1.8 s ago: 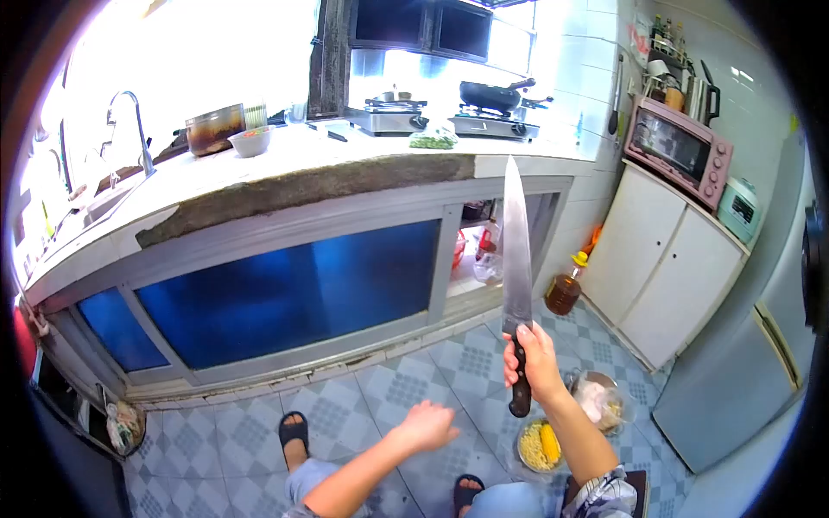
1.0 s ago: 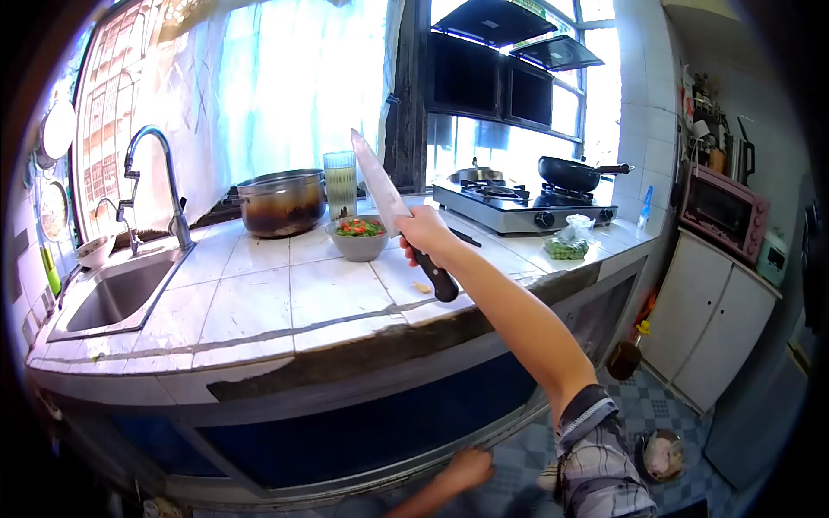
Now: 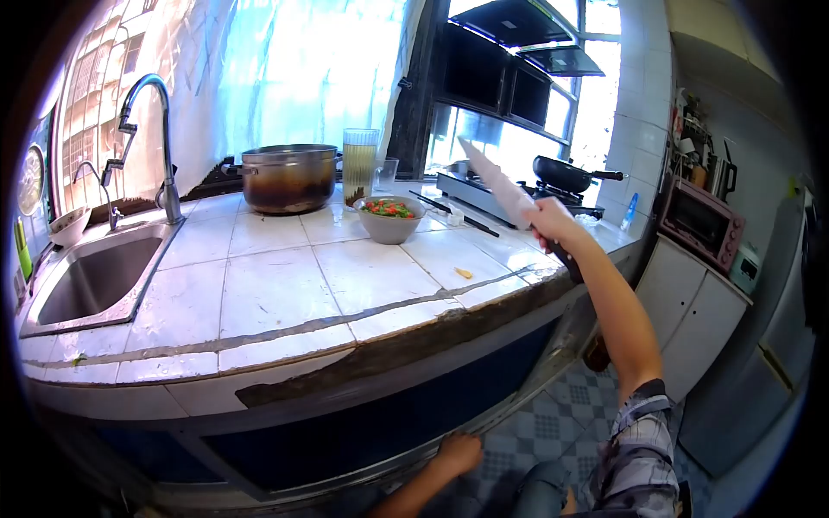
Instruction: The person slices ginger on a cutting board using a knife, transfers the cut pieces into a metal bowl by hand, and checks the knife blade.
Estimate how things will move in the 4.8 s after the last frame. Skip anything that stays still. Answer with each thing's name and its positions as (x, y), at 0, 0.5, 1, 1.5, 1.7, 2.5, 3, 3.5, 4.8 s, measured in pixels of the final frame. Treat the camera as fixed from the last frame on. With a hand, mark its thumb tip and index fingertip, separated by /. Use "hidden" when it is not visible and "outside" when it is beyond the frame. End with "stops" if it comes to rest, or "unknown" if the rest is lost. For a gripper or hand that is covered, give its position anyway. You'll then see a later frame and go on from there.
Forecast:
large kitchen knife with black handle: (517, 205) (538, 194) (570, 202) (590, 225) (544, 205) (689, 328) (761, 444) hidden (687, 505)
large pale yellow piece of ginger: hidden hidden hidden hidden hidden hidden (689, 512) (689, 512) (669, 514)
left hand: (481, 456)/(471, 447) (474, 446)/(463, 439) (491, 438)/(478, 436) (483, 435)/(482, 432) (489, 435)/(478, 430) (594, 471)/(581, 467) (651, 500)/(645, 493) (692, 499)/(686, 495) (679, 514)/(685, 503)
right hand: (524, 215)/(531, 227) (538, 196)/(537, 207) (575, 209)/(579, 219) (596, 232)/(601, 242) (546, 208)/(551, 221) (699, 344)/(697, 351) unknown

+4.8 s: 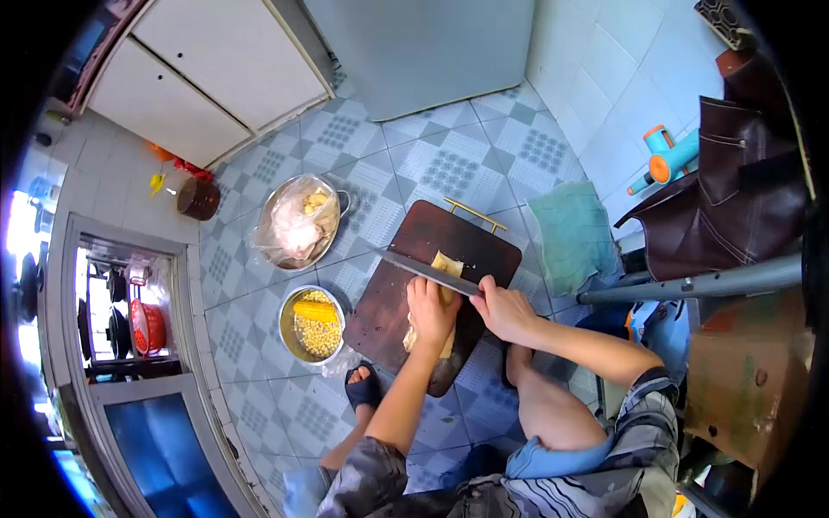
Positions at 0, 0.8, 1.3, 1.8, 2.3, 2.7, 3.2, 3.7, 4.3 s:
large kitchen knife with black handle: (447, 280) (449, 282) (434, 267) (431, 272) (431, 270) (447, 278) (440, 271) (452, 266) (428, 278)
right hand: (476, 299)/(487, 290) (478, 307)/(489, 299) (455, 289)/(469, 281) (452, 295)/(466, 288) (456, 293)/(469, 285) (468, 296)/(483, 289) (461, 293)/(475, 284) (477, 283)/(491, 286) (448, 299)/(465, 293)

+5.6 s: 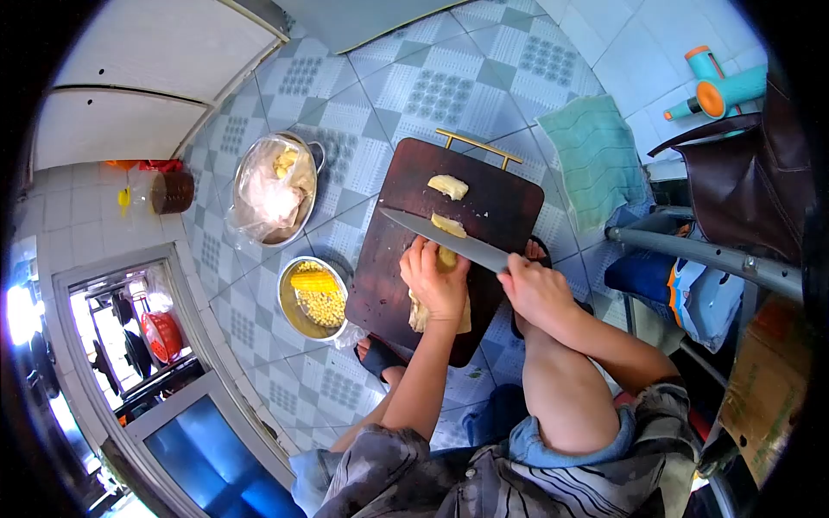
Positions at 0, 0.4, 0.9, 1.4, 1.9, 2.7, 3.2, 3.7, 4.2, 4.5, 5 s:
large kitchen knife with black handle: (473, 250) (442, 235) (443, 233) (437, 228) (465, 252) (449, 242) (428, 230) (430, 228) (426, 223) (482, 247) (457, 218)
left hand: (457, 255)/(435, 241) (455, 253)/(436, 240) (455, 253)/(438, 240) (459, 253)/(442, 241) (461, 261)/(441, 241) (459, 259)/(441, 239) (462, 255)/(442, 237) (460, 253)/(440, 239) (460, 252)/(443, 239) (465, 253)/(448, 238) (467, 250)/(452, 238)
right hand: (499, 278)/(517, 271) (472, 260)/(488, 249) (472, 257)/(489, 250) (464, 250)/(480, 243) (493, 277)/(513, 269) (478, 265)/(497, 259) (460, 254)/(476, 248) (457, 252)/(473, 244) (456, 250)/(473, 241) (507, 275)/(528, 268) (488, 240)/(504, 242)

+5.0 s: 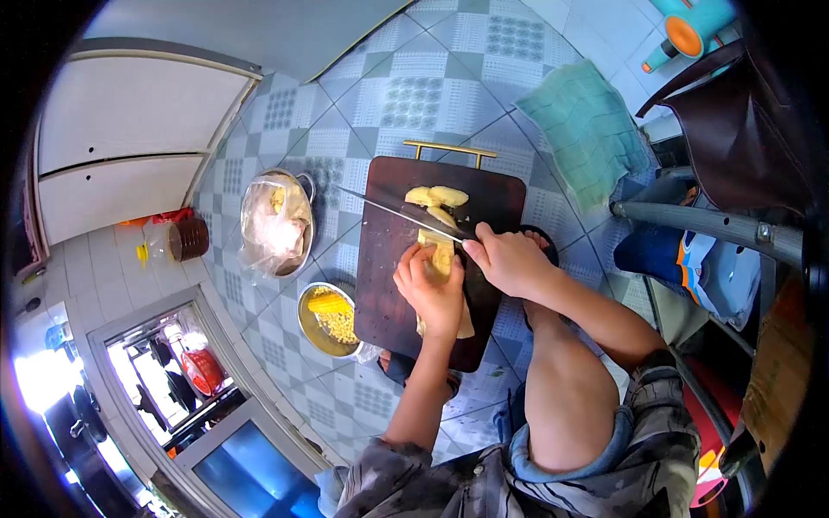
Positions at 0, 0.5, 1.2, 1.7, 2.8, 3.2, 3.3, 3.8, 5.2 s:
large kitchen knife with black handle: (434, 229) (490, 195) (476, 215) (465, 209) (443, 253) (454, 263) (457, 263) (422, 252) (467, 250)
bunch of ginger slices: (438, 199) (448, 205) (426, 214) (284, 220) (282, 200) stops
left hand: (452, 258)/(433, 250) (442, 220)/(438, 184) (418, 221)/(418, 205) (285, 226)/(284, 219) (457, 274)/(434, 257) (460, 272)/(433, 258) (459, 270)/(431, 257) (447, 268)/(427, 257) (452, 262)/(427, 253)
right hand: (468, 246)/(487, 244) (513, 218)/(511, 238) (491, 227)/(496, 252) (490, 227)/(497, 251) (483, 271)/(499, 263) (487, 285)/(506, 271) (490, 286)/(508, 272) (453, 270)/(470, 258) (496, 274)/(514, 268)

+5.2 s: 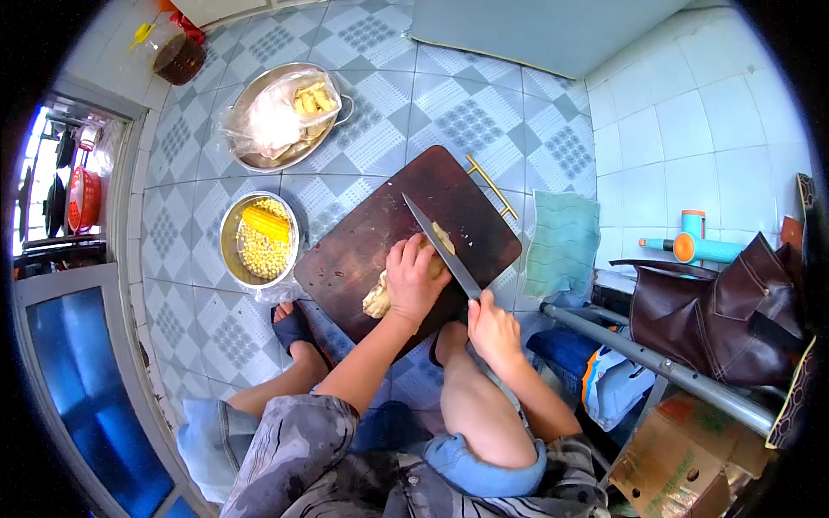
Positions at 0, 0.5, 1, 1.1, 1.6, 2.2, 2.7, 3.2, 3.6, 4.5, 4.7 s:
large kitchen knife with black handle: (456, 267) (461, 268) (458, 256) (459, 251) (449, 266) (434, 238) (425, 229) (432, 234) (439, 243) (461, 263) (451, 239)
right hand: (469, 298)/(482, 302) (472, 299)/(487, 302) (471, 284)/(483, 289) (474, 278)/(485, 285) (462, 297)/(480, 300) (448, 271)/(461, 274) (437, 261)/(451, 263) (442, 264)/(455, 266) (453, 271)/(465, 274) (470, 293)/(485, 298) (459, 270)/(473, 275)

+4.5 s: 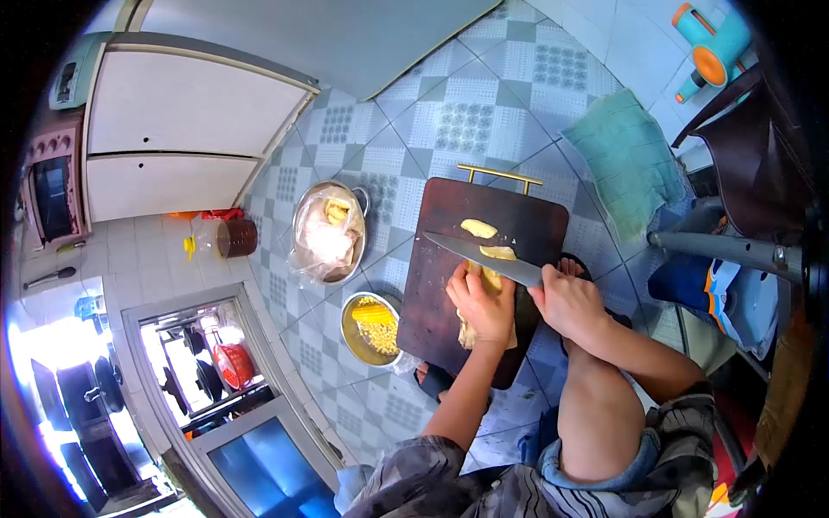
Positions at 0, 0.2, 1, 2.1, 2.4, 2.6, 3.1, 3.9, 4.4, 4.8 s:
large kitchen knife with black handle: (508, 268) (481, 255) (522, 241) (526, 247) (527, 239) (533, 242) (456, 244) outside outside (244, 491)
large pale yellow piece of ginger: (488, 290) (489, 290) (483, 309) stops
pair of ginger slices: (479, 229) (479, 229) (484, 239) (475, 234) (332, 228) hidden hidden hidden hidden hidden
left hand: (503, 276)/(479, 262) (501, 276)/(477, 264) (494, 258)/(485, 244) (470, 241)/(461, 235) (335, 226)/(334, 229) (322, 216)/(321, 220) (256, 264)/(254, 257) outside/(177, 495) outside (223, 497)/(246, 495)
right hand: (533, 290)/(552, 285) (505, 278)/(524, 272) (545, 264)/(557, 269) (547, 270)/(559, 272) (548, 263)/(557, 267) (551, 264)/(563, 266) (491, 263)/(515, 257) outside outside outside/(293, 511)

